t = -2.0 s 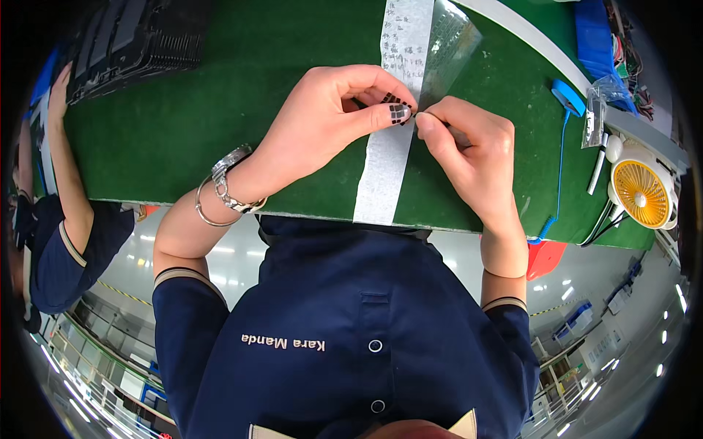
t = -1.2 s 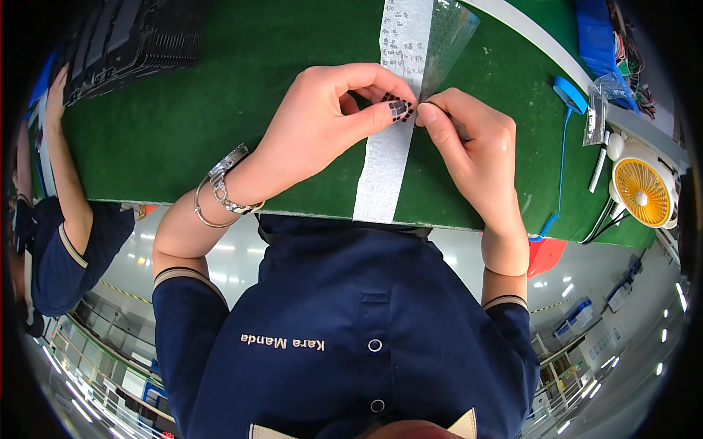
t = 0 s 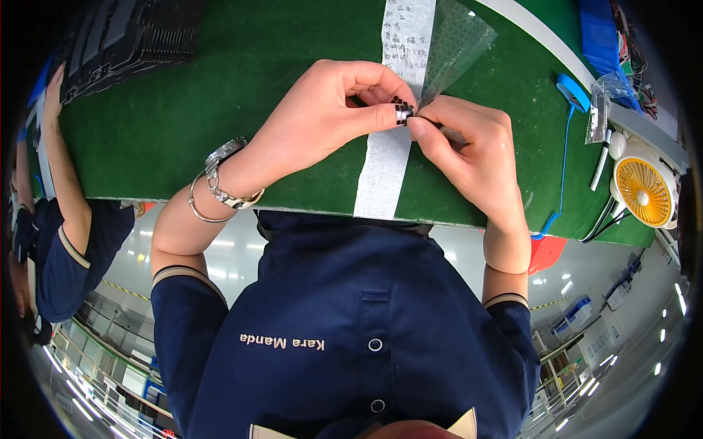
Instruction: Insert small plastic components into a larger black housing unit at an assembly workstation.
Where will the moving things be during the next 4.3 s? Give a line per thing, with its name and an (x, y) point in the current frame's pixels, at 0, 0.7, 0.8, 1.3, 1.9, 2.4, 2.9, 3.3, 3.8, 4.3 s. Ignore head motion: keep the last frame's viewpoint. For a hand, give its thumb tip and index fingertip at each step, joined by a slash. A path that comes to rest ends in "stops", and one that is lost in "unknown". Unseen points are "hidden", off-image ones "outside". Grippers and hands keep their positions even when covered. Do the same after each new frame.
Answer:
clear plastic backing sheet: (455, 49) (453, 38) (453, 34) (449, 53) (450, 31) (513, 41) (523, 42) (533, 47) (560, 41) hidden
left hand: (395, 114)/(402, 110) (391, 107)/(400, 100) (390, 107)/(400, 101) (389, 111)/(398, 107) (386, 88)/(397, 74) (367, 47)/(388, 26) (378, 68)/(404, 52) (376, 108)/(401, 94) (382, 105)/(405, 105) (400, 95)/(423, 90)
right hand: (413, 125)/(420, 122) (418, 107)/(426, 112) (419, 107)/(427, 111) (420, 113)/(432, 121) (428, 85)/(426, 88) (535, 40)/(524, 54) (542, 38)/(532, 52) (546, 47)/(536, 57) (558, 62)/(553, 63) (581, 65)/(578, 74)

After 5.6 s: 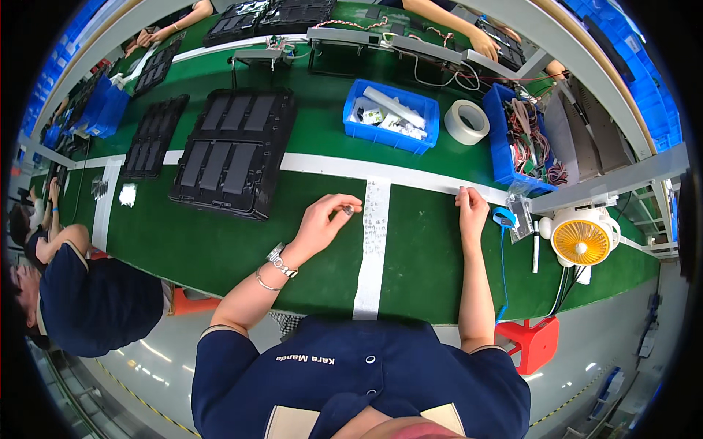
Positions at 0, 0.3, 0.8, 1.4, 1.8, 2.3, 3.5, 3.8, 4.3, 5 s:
stack of black plastic trays: hidden hidden hidden hidden (413, 85) (409, 96) (366, 230) (367, 237) (370, 240) (386, 255)
flat black rectangular panel: hidden hidden hidden hidden hidden hidden (394, 183) (393, 186) (359, 183) (359, 216)
flat black rectangular panel: hidden hidden hidden hidden hidden hidden (406, 215) (408, 217) (390, 201) (389, 220)
flat black rectangular panel: hidden hidden hidden hidden hidden hidden (416, 245) (424, 246) (420, 212) (423, 221)
flat black rectangular panel: hidden hidden hidden hidden hidden hidden (326, 202) (329, 217) (331, 255) (352, 288)
left hand: (351, 212)/(356, 206) (360, 236)/(365, 227) (358, 236)/(362, 231) (357, 227)/(364, 207) (315, 94)/(312, 92) (346, 85)/(356, 96) (303, 260)/(281, 235) (293, 273)/(295, 256) (295, 227)/(300, 196) (348, 246)/(354, 224)
right hand: (462, 187)/(460, 198) (460, 188)/(458, 198) (461, 187)/(458, 198) (465, 187)/(459, 199) (507, 145)/(499, 152) (484, 113)/(481, 119) (486, 220)/(477, 232) (466, 224)/(452, 236) (443, 159)/(439, 178) (431, 212)/(429, 221)

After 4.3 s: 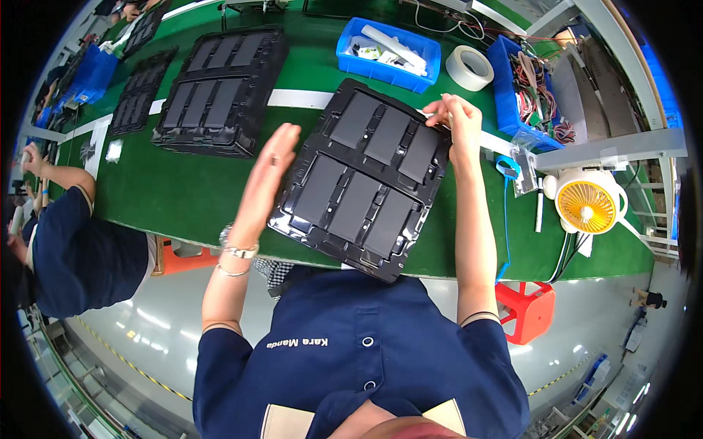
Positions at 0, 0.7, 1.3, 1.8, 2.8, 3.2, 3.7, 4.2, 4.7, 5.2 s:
stack of black plastic trays: (365, 178) (383, 192) stops
flat black rectangular panel: (355, 119) (353, 147) (357, 143) (357, 161) (362, 163) (363, 162) (358, 161) (355, 146) stops
flat black rectangular panel: (320, 189) (347, 227) stops
left hand: (280, 156)/(289, 126) (339, 180)/(347, 156) (350, 162)/(343, 121) (360, 200)/(372, 191) (365, 200)/(369, 194) (366, 201)/(371, 195) (362, 198)/(369, 191) (350, 166)/(347, 137) (375, 192)/(372, 184) (384, 200)/(378, 195)
right hand: (446, 96)/(441, 115) (433, 143)/(430, 154) (417, 178)/(415, 193) (391, 198)/(391, 207) (385, 195)/(383, 204) (384, 194)/(384, 203) (384, 191)/(391, 197) (410, 183)/(411, 195) (387, 199)/(389, 199) (387, 206)/(392, 204)

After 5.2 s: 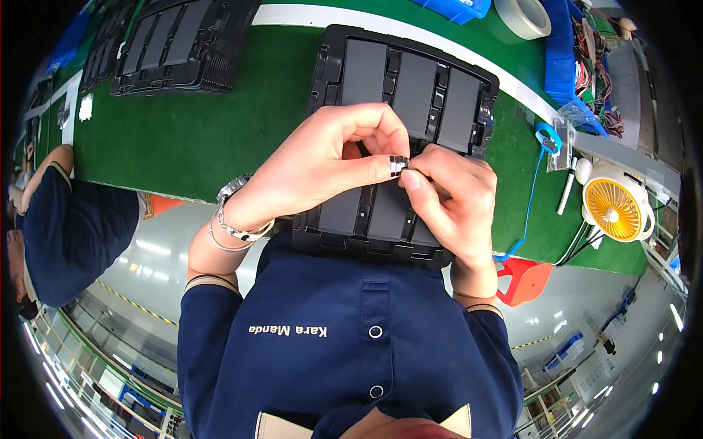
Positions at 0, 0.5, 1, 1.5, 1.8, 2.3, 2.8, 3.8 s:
flat black rectangular panel: (414, 93) (418, 91) (427, 85) (409, 110) (402, 113) (394, 104) (394, 103) (411, 115)
left hand: (401, 168)/(393, 158) (399, 134)/(411, 108) (421, 120)/(417, 65) (408, 158)/(415, 159) (404, 165)/(413, 152) (401, 154)/(409, 151) (401, 154)/(410, 146) (393, 169)/(401, 158)
right hand: (403, 174)/(410, 172) (469, 158)/(465, 168) (469, 161)/(463, 171) (435, 166)/(429, 174) (430, 165)/(424, 171) (442, 175)/(445, 158) (447, 170)/(445, 159) (422, 161)/(419, 168)

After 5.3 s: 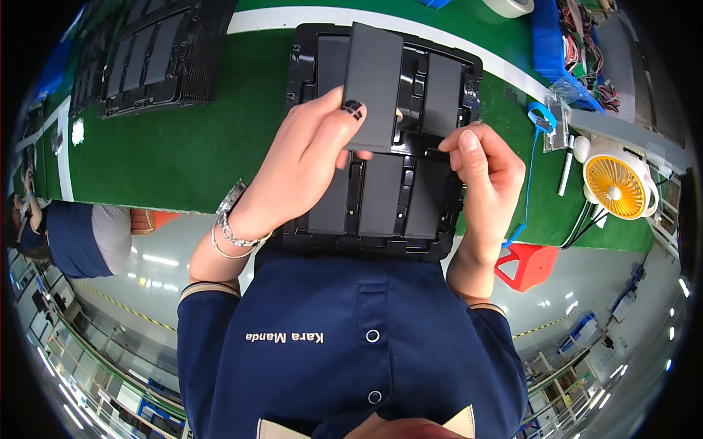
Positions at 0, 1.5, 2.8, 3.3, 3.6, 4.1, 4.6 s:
flat black rectangular panel: (372, 88) (395, 81) stops
flat black rectangular panel: (442, 95) (442, 95) (407, 107) (411, 115) (414, 114) (415, 113) (401, 115)
left hand: (363, 111)/(360, 126) (404, 148)/(407, 129) (414, 165)/(426, 152) (407, 179)/(416, 162) (406, 178)/(414, 164) (399, 178)/(412, 162) (399, 176)/(415, 160)
right hand: (458, 131)/(445, 145) (432, 161)/(436, 168) (441, 160)/(436, 170) (433, 164)/(429, 174) (434, 163)/(427, 175) (432, 161)/(426, 175) (438, 148)/(445, 134)

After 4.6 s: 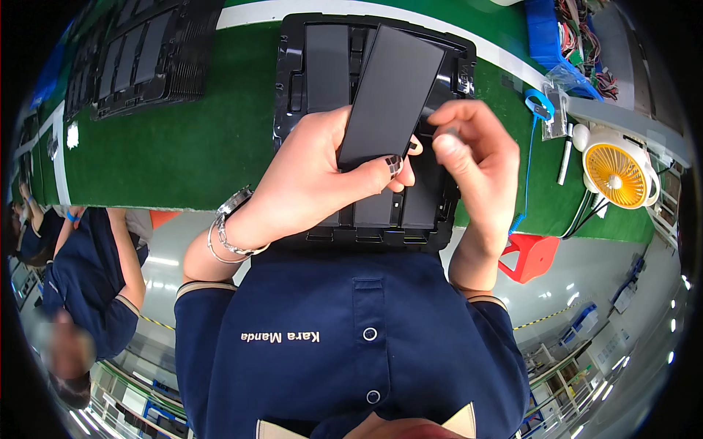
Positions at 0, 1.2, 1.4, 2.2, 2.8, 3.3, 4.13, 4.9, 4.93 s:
flat black rectangular panel: (391, 101) (435, 81) stops
flat black rectangular panel: (321, 194) (321, 194) (321, 194) (323, 187) (324, 183) (320, 188) (336, 152) (345, 153) (345, 153)
left hand: (391, 164)/(407, 147) (387, 107)/(413, 67) (390, 136)/(403, 94) (362, 196)/(356, 184) (317, 224)/(320, 198) (325, 220)/(311, 142) (343, 210)/(356, 196) (344, 208)/(355, 190) (344, 208)/(355, 189)
right hand: (431, 134)/(439, 119) (474, 83)/(480, 63) (467, 141)/(464, 138) (381, 196)/(383, 194) (397, 193)/(403, 199) (384, 205)/(389, 208) (373, 196)/(375, 199) (375, 190)/(377, 193) (375, 190)/(377, 193)

